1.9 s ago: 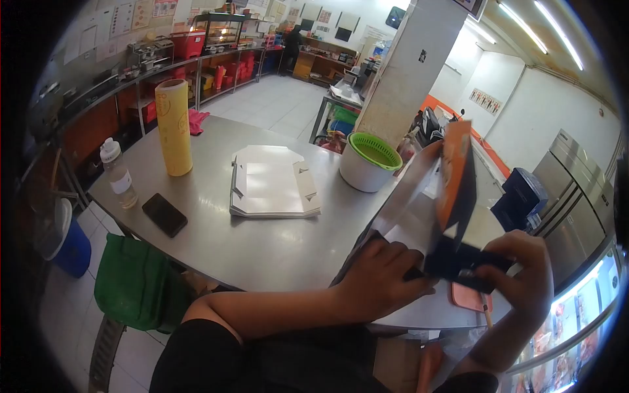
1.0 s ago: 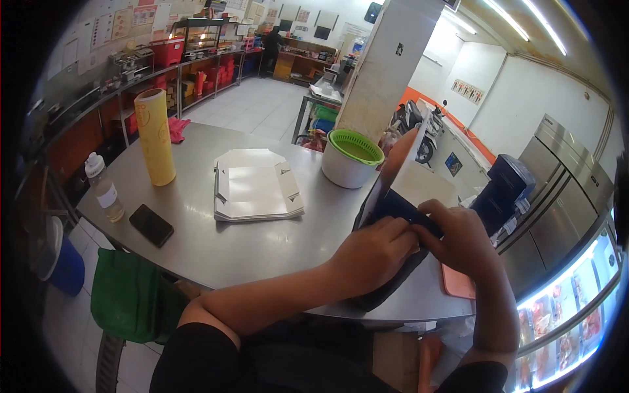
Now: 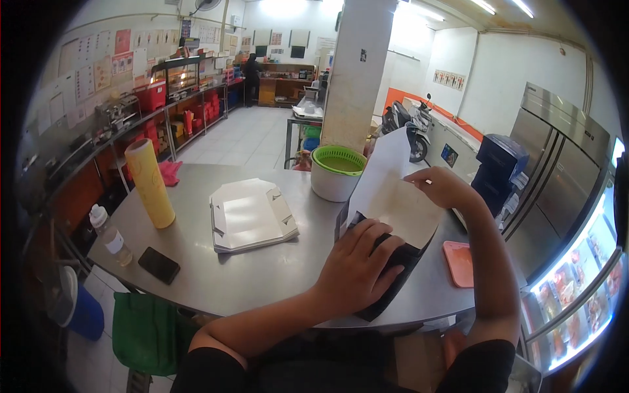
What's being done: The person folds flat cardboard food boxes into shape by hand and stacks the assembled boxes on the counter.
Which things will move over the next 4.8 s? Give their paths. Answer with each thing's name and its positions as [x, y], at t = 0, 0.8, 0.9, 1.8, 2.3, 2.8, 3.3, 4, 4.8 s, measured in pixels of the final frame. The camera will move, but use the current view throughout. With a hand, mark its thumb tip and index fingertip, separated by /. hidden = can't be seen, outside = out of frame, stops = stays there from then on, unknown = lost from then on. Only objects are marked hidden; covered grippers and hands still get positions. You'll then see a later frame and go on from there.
blue and orange cardboard food box: [398, 201] [408, 207] [409, 208] [411, 205] [403, 200] [388, 182] [424, 188] [426, 188] [431, 190]
stack of nested blue food boxes: [395, 277] [400, 275] [402, 276] [405, 270] [388, 266] [393, 249] [403, 253] [408, 251] [410, 254]
left hand: [399, 268]/[399, 245] [392, 243]/[383, 225] [389, 239]/[382, 230] [385, 222]/[379, 224] [356, 288]/[337, 254] [383, 299]/[357, 265] [370, 279]/[360, 242] [399, 215]/[389, 185] [402, 201]/[401, 196]
right hand: [419, 184]/[408, 179] [442, 204]/[436, 205] [445, 208]/[439, 211] [469, 217]/[452, 215] [424, 289]/[422, 273] [432, 267]/[429, 257] [434, 276]/[439, 262] [458, 216]/[450, 217] [460, 222]/[454, 224]

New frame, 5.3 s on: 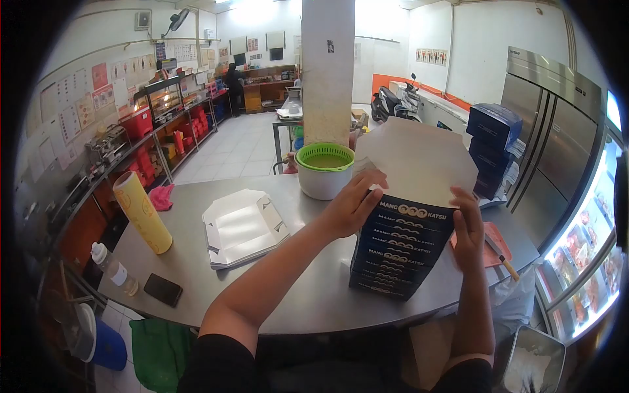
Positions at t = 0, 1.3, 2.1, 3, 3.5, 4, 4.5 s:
stack of nested blue food boxes: [399, 251] [394, 233] stops
blue and orange cardboard food box: [244, 227] [244, 227] [244, 227] [244, 227] [240, 225] [243, 204] [264, 192]
left hand: [380, 190]/[384, 186] [289, 238]/[283, 222] [278, 249]/[273, 233] [282, 242]/[276, 225] [284, 237]/[277, 223] [280, 226]/[269, 209] [225, 208]/[243, 189]
right hand: [457, 211]/[453, 201] [480, 246]/[488, 223] [314, 303]/[313, 279] [326, 314]/[324, 291] [280, 246]/[279, 235] [279, 253]/[283, 230] [287, 244]/[277, 222]

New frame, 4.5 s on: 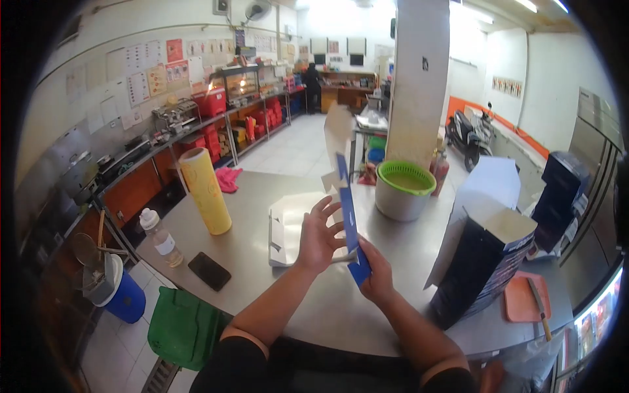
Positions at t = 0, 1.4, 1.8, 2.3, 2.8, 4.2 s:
blue and orange cardboard food box: [346, 201] [347, 205] [380, 215] [396, 172] [409, 201] [371, 160]
left hand: [311, 213]/[330, 196] [381, 229]/[372, 195] [399, 248]/[401, 211] [389, 266]/[392, 247] [363, 272]/[357, 246] [359, 202]/[317, 146]
right hand: [361, 262]/[359, 238] [391, 259]/[400, 234] [404, 251]/[422, 236] [426, 241]/[430, 208] [431, 239]/[434, 224] [430, 194]/[410, 191]

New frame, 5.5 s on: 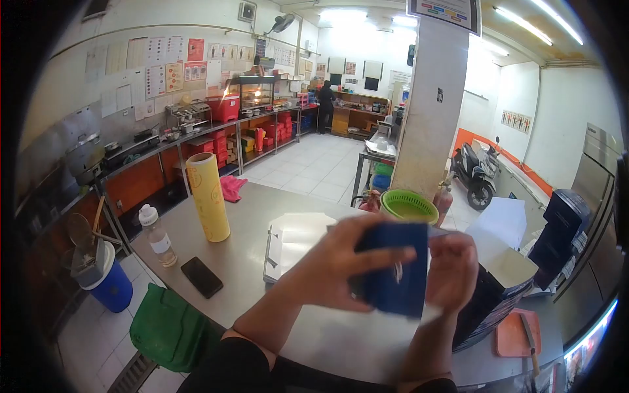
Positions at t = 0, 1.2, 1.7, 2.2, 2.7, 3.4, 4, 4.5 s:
blue and orange cardboard food box: [504, 259] [504, 259] [504, 259] [504, 259] [504, 259] [506, 267] [507, 271] [515, 290]
stack of nested blue food boxes: [486, 305] [486, 305] [486, 305] [486, 305] [486, 305] [486, 305] [481, 324] [484, 329]
blue and orange cardboard food box: [395, 263] [395, 192] [418, 207] [405, 277] [410, 262] [579, 237] [526, 233] [516, 244]
left hand: [372, 303]/[412, 252] [377, 255]/[384, 233] [381, 262]/[386, 251] [366, 343]/[401, 316] [367, 323]/[396, 301] [403, 346]/[417, 316] [499, 298]/[502, 291] [486, 300]/[496, 291]
right hand: [476, 254]/[444, 234] [400, 247]/[406, 250] [407, 251]/[411, 241] [408, 282]/[420, 270] [393, 291]/[405, 289] [548, 308]/[584, 244] [521, 250]/[529, 226] [512, 256]/[521, 235]

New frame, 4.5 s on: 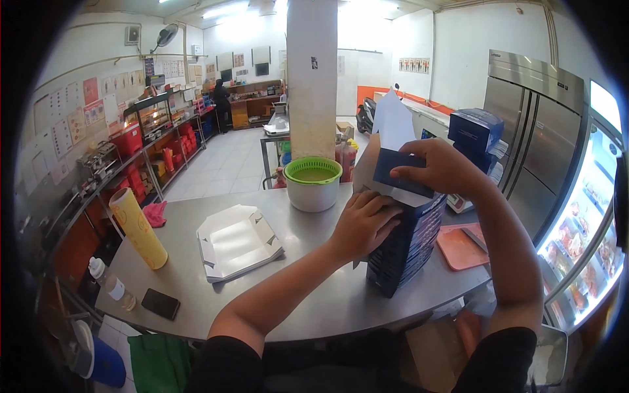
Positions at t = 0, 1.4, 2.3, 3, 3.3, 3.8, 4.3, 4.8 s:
stack of nested blue food boxes: [405, 248] [399, 248] [403, 249] [412, 252] [414, 253] [415, 252] [419, 253] [421, 255]
blue and orange cardboard food box: [398, 165] [384, 169] [397, 174] [400, 174] [402, 172] [402, 172] [407, 173] [408, 175]
left hand: [394, 222]/[399, 211] [401, 218]/[403, 210] [401, 221]/[401, 210] [411, 230]/[405, 208] [414, 231]/[401, 207] [404, 237]/[397, 204] [389, 225]/[394, 209] [389, 231]/[396, 216]
right hand: [394, 176]/[404, 156] [387, 186]/[396, 173] [407, 196]/[410, 182] [408, 198]/[403, 181] [409, 198]/[409, 187] [406, 198]/[400, 181] [409, 203]/[406, 187] [406, 213]/[409, 202]

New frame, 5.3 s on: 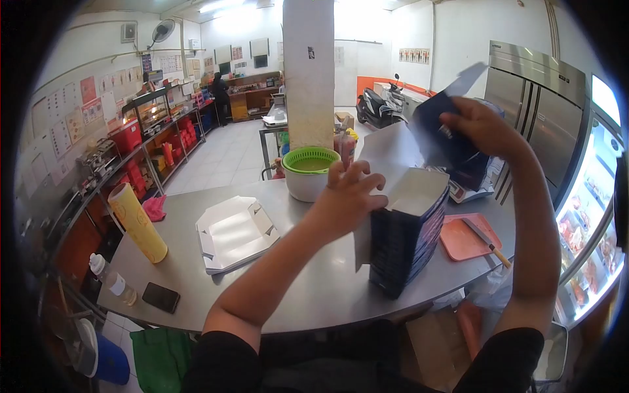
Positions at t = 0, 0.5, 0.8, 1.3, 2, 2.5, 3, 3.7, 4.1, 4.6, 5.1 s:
blue and orange cardboard food box: [409, 185] [407, 187] [407, 191] [403, 193] [398, 193] [399, 205] [408, 218] hidden hidden hidden hidden
stack of nested blue food boxes: [405, 244] [404, 246] [407, 247] [401, 251] [393, 255] [386, 272] [386, 269] [387, 264] [385, 270] stops
blue and orange cardboard food box: [447, 128] [455, 133] [428, 132] [434, 150] [450, 153] [418, 162] [381, 176] [368, 182] stops
left hand: [371, 205]/[379, 208] [367, 203]/[379, 202] [374, 227]/[391, 212] [389, 236]/[399, 212] [388, 226]/[399, 225] [398, 242]/[408, 237] [396, 234]/[399, 226] [377, 238]/[380, 231] [387, 239]/[389, 233] stops
right hand: [442, 118]/[437, 116] [456, 116]/[449, 111] [418, 139]/[417, 103] [437, 171]/[424, 132] [453, 167]/[439, 131] [420, 178]/[405, 140] [385, 198]/[378, 161] [375, 209]/[376, 187] [374, 207]/[370, 187] [381, 211]/[376, 192] [380, 206]/[378, 189]

